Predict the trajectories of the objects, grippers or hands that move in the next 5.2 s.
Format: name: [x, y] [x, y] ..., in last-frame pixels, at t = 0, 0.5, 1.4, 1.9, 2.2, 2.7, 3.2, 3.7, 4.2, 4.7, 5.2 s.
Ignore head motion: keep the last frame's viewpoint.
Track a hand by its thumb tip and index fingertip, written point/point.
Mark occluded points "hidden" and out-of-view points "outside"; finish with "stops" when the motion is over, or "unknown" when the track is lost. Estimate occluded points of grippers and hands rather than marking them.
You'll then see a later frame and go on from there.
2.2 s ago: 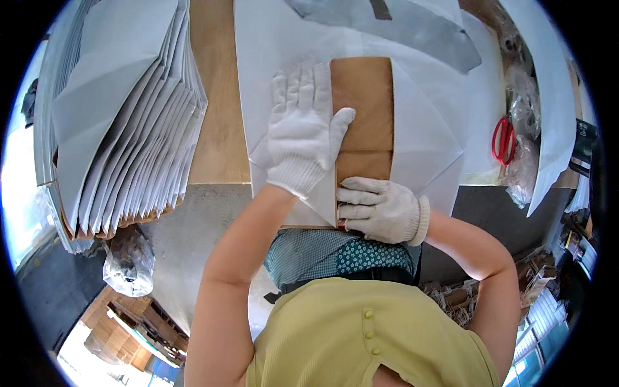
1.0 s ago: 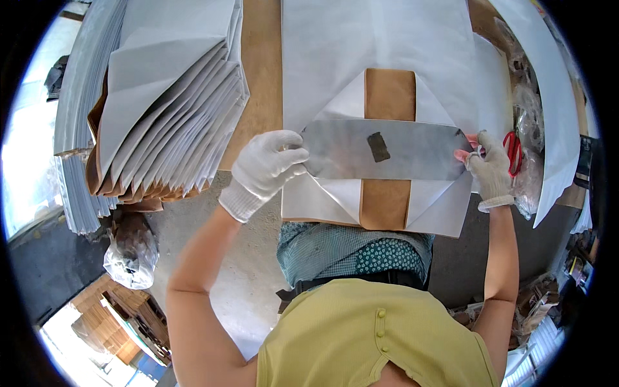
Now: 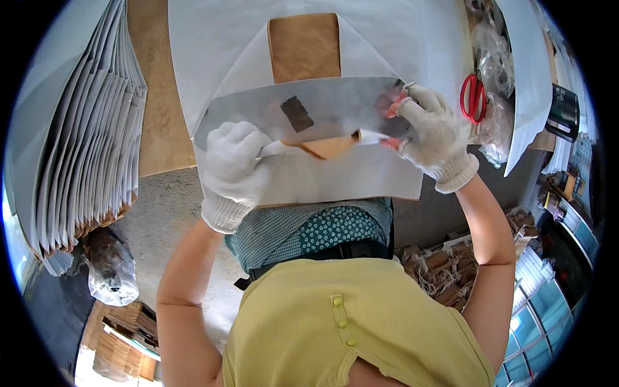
gray metal template plate: [304, 111] [325, 80] [404, 104] [253, 129] [299, 100] outside outside stops
white paper bag with brown lining: [305, 58] [301, 45] [304, 48] [297, 3] outside hidden hidden hidden hidden hidden hidden
white paper bag with brown lining: [339, 186] [339, 186] [339, 186] [339, 186] [339, 186] [339, 186] [284, 41] [222, 58] [275, 13] [249, 5] [319, 11]
left hand: [270, 156]/[266, 147] [274, 97]/[259, 54] [277, 113]/[272, 86] [221, 115]/[215, 92] [193, 127]/[211, 118] unknown
right hand: [392, 141]/[396, 113] [386, 106]/[382, 41] [325, 102]/[308, 78] [384, 90]/[372, 64] [397, 110]/[405, 73] [468, 29]/[470, 12] [418, 178]/[419, 146] [484, 115]/[480, 104] [424, 60]/[423, 64] [399, 50]/[411, 24] [391, 54]/[397, 32]

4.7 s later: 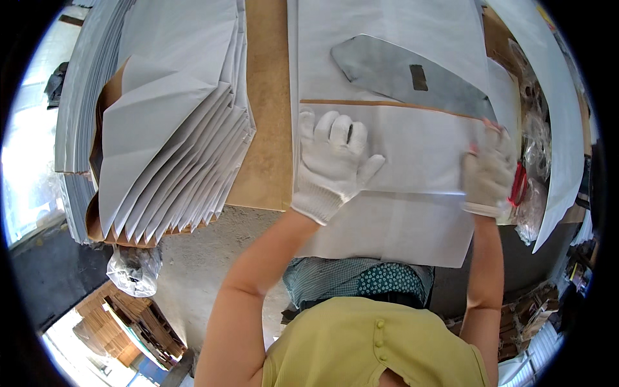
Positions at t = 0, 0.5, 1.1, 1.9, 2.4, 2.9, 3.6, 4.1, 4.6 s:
white paper bag with brown lining: [392, 116] [411, 113] [438, 128] [447, 162] [447, 169] [434, 154] [425, 154] [443, 171] [424, 174]
left hand: [373, 155]/[360, 135] [356, 140]/[351, 124] [392, 169]/[417, 130] [392, 248]/[419, 220] [401, 257]/[417, 245] [386, 232]/[369, 219] [398, 216]/[382, 203] [411, 234]/[441, 206] [400, 246]/[421, 223]
right hand: [466, 144]/[479, 121] [460, 146]/[467, 127] [475, 158]/[480, 152] [470, 199]/[467, 194] [470, 190]/[471, 184] [498, 169]/[490, 159] [489, 218]/[490, 194] [496, 221]/[490, 194] [494, 211]/[471, 192]

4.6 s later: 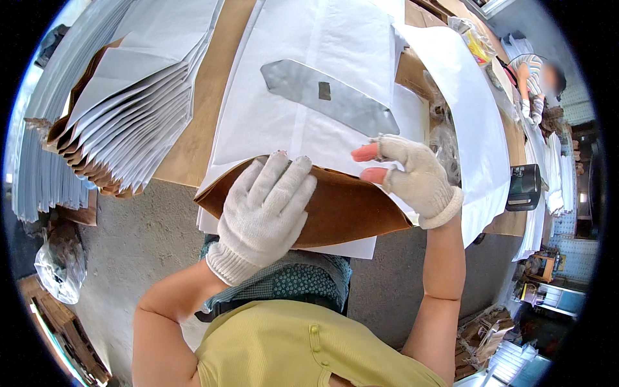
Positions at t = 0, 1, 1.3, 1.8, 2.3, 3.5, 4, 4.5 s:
white paper bag with brown lining: [309, 131] [306, 142] [308, 138] [307, 140] [303, 121] [300, 95] stops
left hand: [297, 213]/[312, 179] [295, 224]/[310, 207] [301, 242]/[304, 235] [328, 236]/[310, 216] [342, 211]/[337, 198] unknown
right hand: [389, 179]/[362, 161] [356, 185]/[351, 179] [355, 177]/[356, 168] [351, 191]/[355, 179] [319, 223]/[317, 215] [226, 228]/[217, 231] [240, 289]/[236, 294] [250, 268]/[243, 273]

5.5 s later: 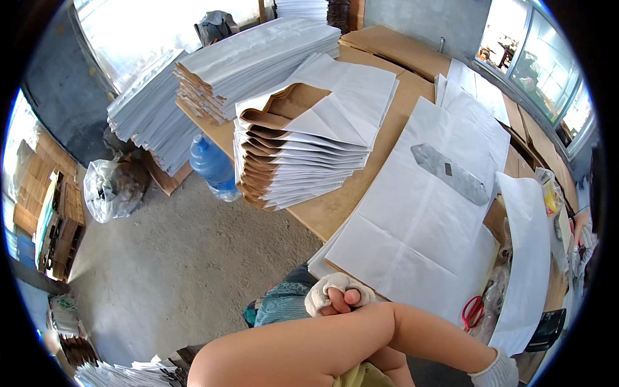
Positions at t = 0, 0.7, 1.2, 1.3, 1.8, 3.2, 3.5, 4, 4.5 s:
white paper bag with brown lining: [424, 203] [424, 203] [425, 216] [424, 216] [426, 212] [446, 212] [448, 230] [439, 247] [429, 251]
right hand: [315, 305]/[305, 306] [383, 316]/[375, 311] [456, 299]/[459, 280] [453, 294]/[454, 276] [461, 288]/[461, 286] [457, 265]/[463, 256] [442, 272]/[447, 269] [443, 308]/[443, 302] [410, 301]/[431, 285]

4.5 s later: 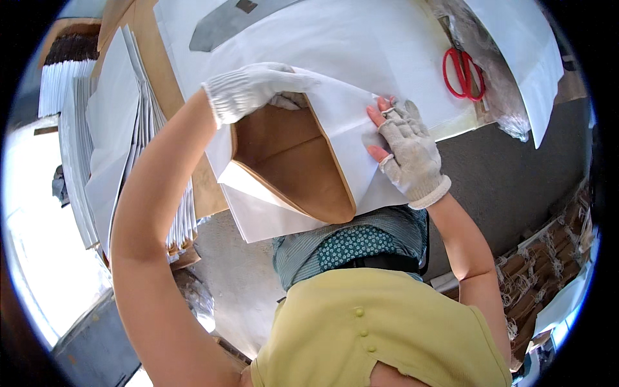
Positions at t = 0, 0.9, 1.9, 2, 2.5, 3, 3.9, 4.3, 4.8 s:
gray metal template plate: [242, 15] [242, 15] [242, 15] [242, 15] [242, 15] [242, 15] [307, 146] [288, 150] [295, 144]
white paper bag with brown lining: [305, 97] [281, 110] [296, 97] [297, 92] [276, 68] [291, 54] [302, 87] [301, 90] [307, 92]
left hand: [317, 83]/[316, 90] [221, 140]/[232, 121] [297, 135]/[260, 101] [298, 145]/[261, 112] [321, 113]/[276, 82] [317, 126]/[284, 99] [262, 188]/[246, 162] [250, 191]/[242, 182] [285, 193]/[282, 185]
right hand: [371, 148]/[371, 107] [331, 129]/[323, 83] [345, 158]/[325, 128] [346, 132]/[333, 96] [245, 169]/[241, 163] [238, 104]/[234, 96] [425, 86]/[418, 74] [389, 101]/[395, 88] [384, 113]/[378, 94]

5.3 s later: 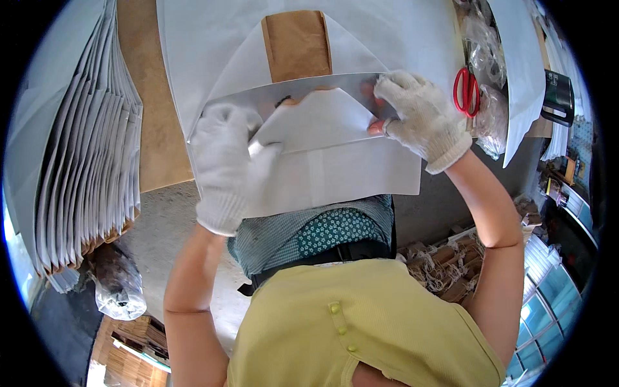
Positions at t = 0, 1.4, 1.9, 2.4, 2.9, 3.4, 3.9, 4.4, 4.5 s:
gray metal template plate: [293, 94] [395, 105] [290, 106] outside outside stops
white paper bag with brown lining: [302, 63] [301, 44] outside [48, 84] [44, 110] stops
white paper bag with brown lining: [334, 179] [334, 179] [334, 179] [334, 179] [271, 54] [249, 86] [273, 41] [257, 34] [270, 36]
left hand: [267, 147]/[251, 121] [289, 102]/[285, 75] [180, 144]/[202, 126] unknown
right hand: [381, 127]/[379, 95] [308, 95]/[298, 71] [383, 111]/[394, 73] [464, 15]/[463, 1] [412, 190]/[410, 151] [475, 120]/[471, 115] [414, 59]/[409, 66] [393, 48]/[402, 32] [323, 55]/[321, 17]

